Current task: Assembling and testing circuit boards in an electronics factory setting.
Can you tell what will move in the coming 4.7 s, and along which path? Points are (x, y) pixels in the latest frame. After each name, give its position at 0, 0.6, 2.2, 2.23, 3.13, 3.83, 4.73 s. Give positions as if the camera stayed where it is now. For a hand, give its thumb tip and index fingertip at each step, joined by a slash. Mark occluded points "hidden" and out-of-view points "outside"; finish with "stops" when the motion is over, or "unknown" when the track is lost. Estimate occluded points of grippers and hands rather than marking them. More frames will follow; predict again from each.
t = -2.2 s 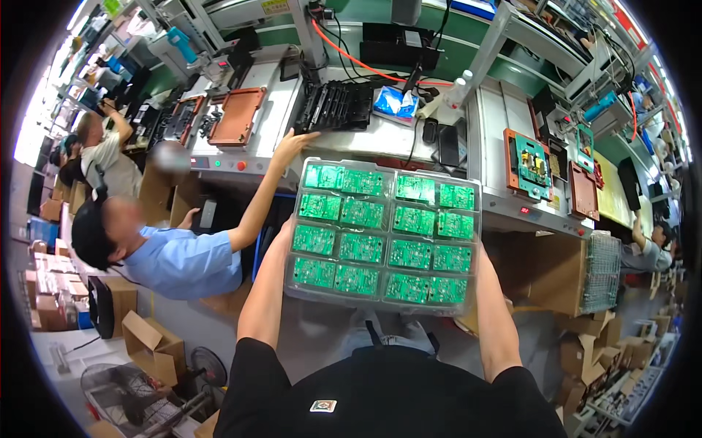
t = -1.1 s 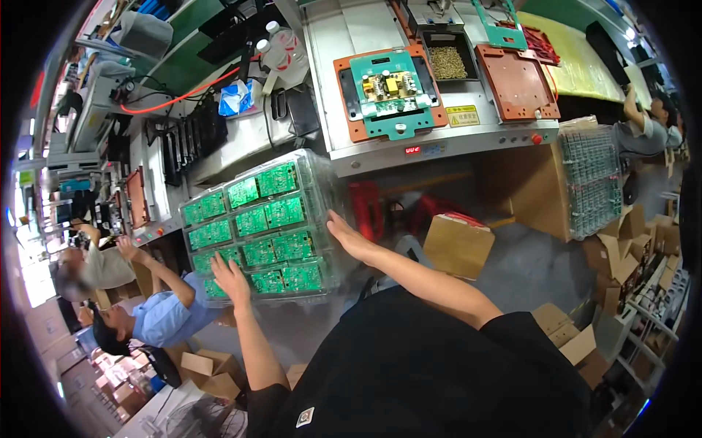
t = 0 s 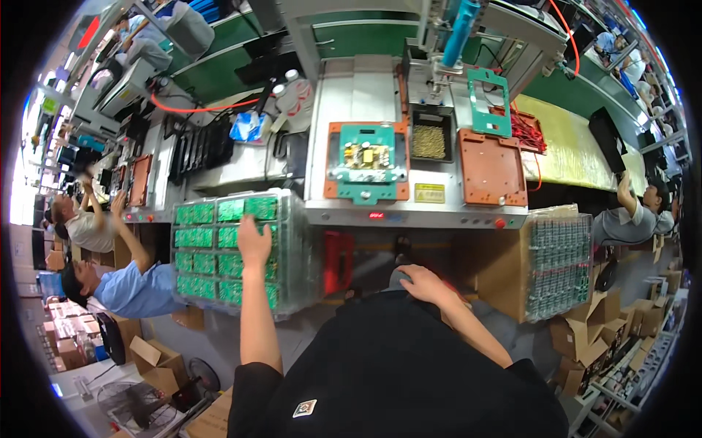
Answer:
black plastic base plate: hidden hidden (481, 213) (472, 207) (578, 236) stops
narrow green circuit board: hidden hidden hidden hidden (555, 275) (485, 220) (494, 212)
teal hinged fixture lid: (489, 102) (489, 102) (489, 102) (489, 102) (489, 102) (489, 102) (500, 146)
left hand: (266, 226)/(251, 214) (264, 235)/(252, 225) (443, 234)/(452, 222) (440, 233)/(448, 221) (530, 298)/(539, 275) (472, 224)/(472, 219) (458, 186)/(478, 204)
right hand: (403, 280)/(400, 268) (430, 275)/(420, 266) (555, 302)/(554, 299) (564, 301)/(564, 299) (572, 272)/(568, 269) (500, 223)/(498, 217) (510, 143)/(496, 138)

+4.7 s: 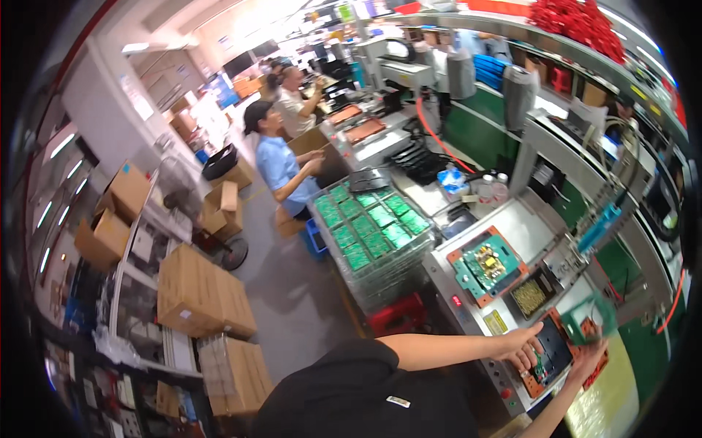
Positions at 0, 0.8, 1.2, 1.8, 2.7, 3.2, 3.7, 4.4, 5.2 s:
teal hinged fixture lid: (590, 321) (550, 343) (552, 344) (554, 345) (544, 346) (557, 389) stops
power circuit board with yellow transformer: (415, 222) (415, 222) (415, 222) (415, 222) (415, 222) (415, 222) (415, 222) (413, 231) (586, 395)
left hand: (540, 321)/(537, 351) (525, 360)/(515, 354) (527, 357)/(517, 352) (528, 357)/(520, 352) (517, 357)/(507, 352) (481, 349)/(477, 349) (405, 273)/(404, 261) (425, 245)/(422, 251) (477, 354)/(490, 340)
right hand: (603, 340)/(600, 328) (541, 371)/(544, 362) (534, 377)/(537, 369) (536, 369)/(539, 366) (525, 368)/(529, 364) (528, 394)/(530, 391) outside (547, 419)/(548, 420) (496, 387)/(513, 377)

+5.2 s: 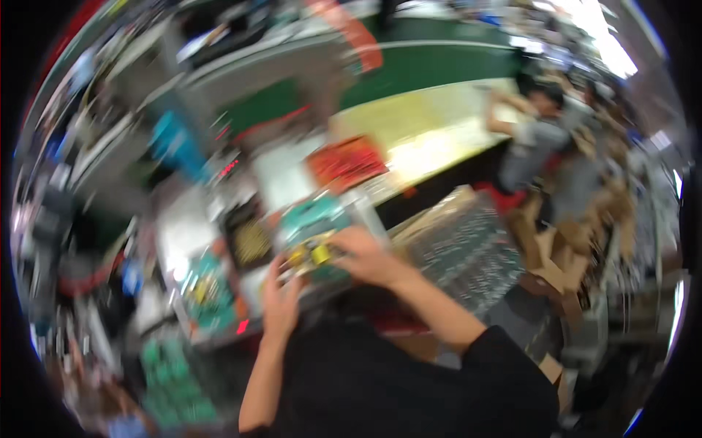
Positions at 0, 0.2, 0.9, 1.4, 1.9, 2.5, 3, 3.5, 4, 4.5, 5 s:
power circuit board with yellow transformer: (308, 256) (336, 264) (347, 249) (333, 247) (321, 239) (320, 239) (298, 168) stops
teal hinged fixture lid: (206, 293) (206, 293) (206, 293) (206, 293) (206, 293) (206, 293) (206, 293) (206, 293) (208, 291) (202, 298) (205, 190)
left hand: (295, 277)/(285, 258) (293, 271)/(282, 251) (299, 252)/(288, 244) (305, 258)/(292, 247) (316, 249)/(306, 239) (328, 244)/(318, 235) (284, 298)/(282, 292) (265, 273)/(258, 272) (257, 271)/(253, 270) (270, 289)/(257, 281) (216, 160)/(203, 158)
right hand: (336, 262)/(329, 243) (315, 262)/(309, 244) (319, 247)/(313, 229) (320, 241)/(314, 231) (342, 233)/(334, 218) (350, 231)/(343, 213) (351, 272)/(362, 284) (370, 236)/(371, 254) (362, 248)/(361, 260) (365, 256)/(362, 262) (355, 258)/(348, 256)

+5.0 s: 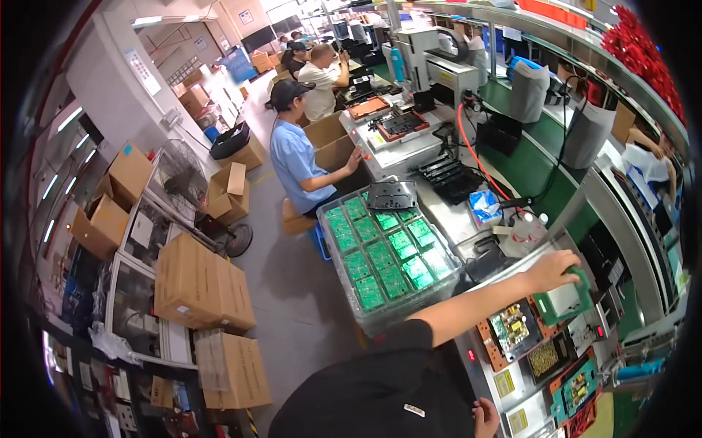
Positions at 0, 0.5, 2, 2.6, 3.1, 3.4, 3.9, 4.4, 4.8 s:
black base with mounted circuit boards: (513, 327) (513, 327) (486, 340) (471, 352) (472, 368) (472, 357) (496, 347) (512, 349) (507, 353)
red and black wire lead: hidden hidden hidden hidden hidden hidden hidden (543, 379) (523, 370)
left hand: (572, 284)/(572, 269) (551, 300)/(557, 295) (459, 353)/(470, 341) (421, 332)/(435, 316) (450, 377)/(460, 360) (460, 367)/(469, 350) (487, 356)/(497, 345) (503, 359)/(509, 347) (501, 370)/(511, 354)
right hand: (480, 408)/(480, 402) (486, 403)/(488, 396) (510, 342)/(517, 330) (545, 413)/(548, 412) (572, 395)/(577, 386) (582, 389)/(584, 385) (604, 405)/(609, 399) (544, 384)/(545, 380) (523, 378)/(525, 374)

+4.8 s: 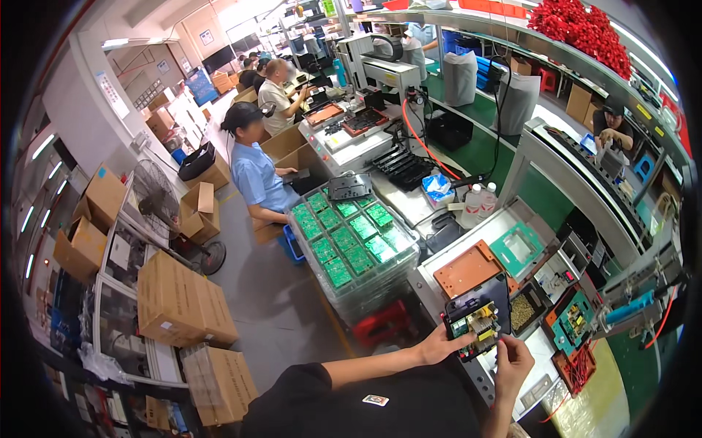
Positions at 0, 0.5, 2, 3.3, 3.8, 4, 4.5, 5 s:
black base with mounted circuit boards: (478, 321) (492, 330) (495, 362) hidden (596, 405) stops
red and black wire lead: (499, 335) (508, 337) (466, 365) hidden hidden hidden hidden hidden
black plastic base plate: (350, 186) (350, 186) (350, 186) (350, 186) (350, 186) (350, 186) (350, 186) (332, 228)
left hand: (472, 335)/(481, 319) (484, 351)/(491, 331) (430, 348)/(444, 325) (461, 354)/(466, 352) (462, 371)/(451, 375) (459, 369)/(445, 376) (439, 291)/(436, 301) (327, 257)/(343, 231)
right hand: (500, 343)/(502, 339) (508, 346)/(509, 345) (477, 373)/(479, 365) (566, 418)/(570, 414) (565, 436)/(573, 427) (568, 432)/(579, 424) (538, 423)/(550, 414) (496, 411)/(499, 399)

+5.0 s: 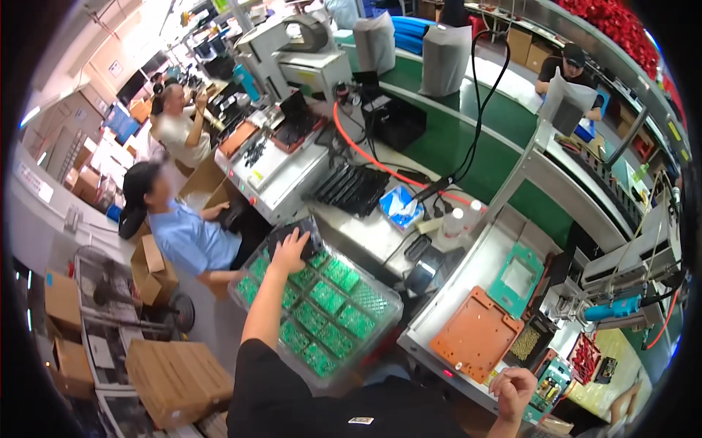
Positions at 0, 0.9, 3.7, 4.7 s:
black plastic base plate: (295, 239) (395, 249) (378, 257) (378, 257)
left hand: (299, 264)/(307, 233) (366, 265)/(385, 259) (452, 331)/(462, 322) (371, 311)/(373, 313)
right hand: (506, 385)/(507, 373) (447, 389)/(445, 379) (551, 411)/(552, 399) (413, 323)/(407, 331)

